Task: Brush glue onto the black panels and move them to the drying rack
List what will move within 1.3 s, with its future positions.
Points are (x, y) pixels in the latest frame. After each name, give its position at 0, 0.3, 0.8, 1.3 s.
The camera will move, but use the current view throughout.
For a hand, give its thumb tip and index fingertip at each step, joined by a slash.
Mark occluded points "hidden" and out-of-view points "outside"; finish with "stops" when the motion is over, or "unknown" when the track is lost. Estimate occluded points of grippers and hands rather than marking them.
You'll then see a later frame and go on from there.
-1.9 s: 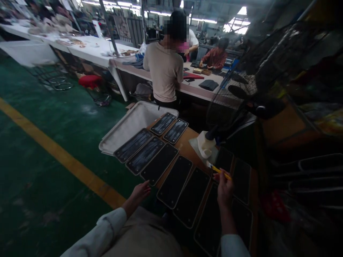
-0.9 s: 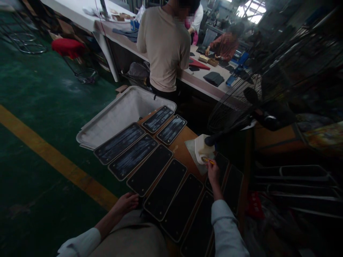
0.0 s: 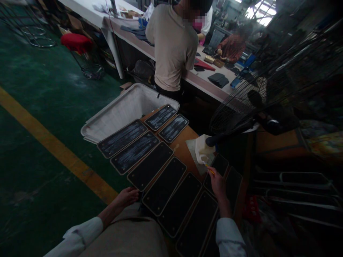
right hand: (208, 171)/(207, 168) (218, 166)/(217, 165) (220, 171)/(219, 173) (218, 171)/(216, 172)

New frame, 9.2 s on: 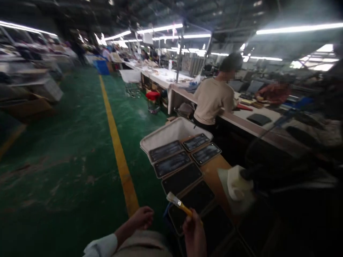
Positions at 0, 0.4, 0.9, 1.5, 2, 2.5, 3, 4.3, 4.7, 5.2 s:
yellow-handled glue brush: hidden (213, 208) (204, 177) (201, 171) (196, 174) (176, 186) (196, 168) (171, 182) (188, 165) (171, 182)
left hand: (160, 213)/(157, 214) (166, 201)/(163, 205) (166, 184)/(162, 189) stops

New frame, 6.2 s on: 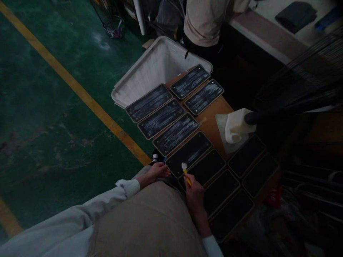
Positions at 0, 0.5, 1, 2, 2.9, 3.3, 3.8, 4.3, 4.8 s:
yellow-handled glue brush: (187, 176) (209, 147) (177, 180) (189, 156) (233, 176) (220, 186) (213, 193) (205, 189) (223, 170)
left hand: (169, 166)/(168, 168) (170, 165)/(168, 168) (170, 165)/(168, 168) (168, 165)/(167, 167) (174, 179)/(172, 181) (183, 184)/(181, 187) stops
right hand: (186, 178)/(185, 175) (208, 150)/(208, 148) (177, 181)/(176, 179) (187, 162)/(187, 159) (232, 179)/(231, 175) (219, 189)/(217, 185) (213, 199)/(211, 193) (204, 194)/(202, 189) (222, 174)/(220, 170)

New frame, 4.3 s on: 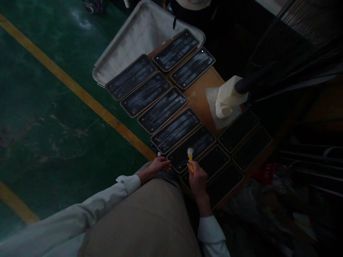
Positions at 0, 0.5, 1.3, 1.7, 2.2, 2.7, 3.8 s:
yellow-handled glue brush: (191, 161) (209, 140) (193, 150) (188, 160) (223, 176) (214, 186) (199, 198)
left hand: (171, 161)/(169, 163) (171, 161)/(170, 163) (171, 161)/(170, 162) (171, 160)/(169, 162) (174, 168)/(172, 169) (187, 180)/(184, 183) (189, 180)/(185, 183)
right hand: (189, 165)/(188, 162) (207, 144)/(207, 142) (190, 154)/(189, 151) (184, 167)/(183, 163) (223, 180)/(221, 176) (214, 190)/(212, 186) (201, 201)/(197, 198)

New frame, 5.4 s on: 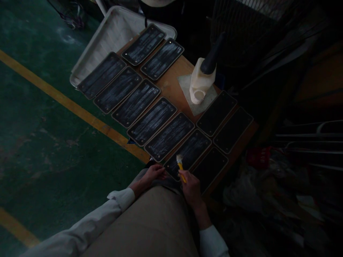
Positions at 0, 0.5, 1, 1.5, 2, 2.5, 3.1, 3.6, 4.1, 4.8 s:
yellow-handled glue brush: (181, 169) (223, 178) (219, 184) (231, 178) (207, 209) (233, 174) (204, 203) (222, 183) (225, 169) (205, 190)
left hand: (166, 168)/(164, 171) (169, 172)/(167, 175) (185, 187)/(184, 190) (186, 189)/(185, 190) (186, 189)/(186, 191) (188, 189)/(186, 192) stops
right hand: (181, 175)/(178, 171) (224, 183)/(222, 179) (217, 190)/(215, 185) (230, 185)/(228, 180) (207, 214)/(204, 211) (235, 177)/(231, 174) (204, 208)/(200, 205) (224, 186)/(221, 184) (232, 171)/(229, 169) (206, 197)/(203, 194)

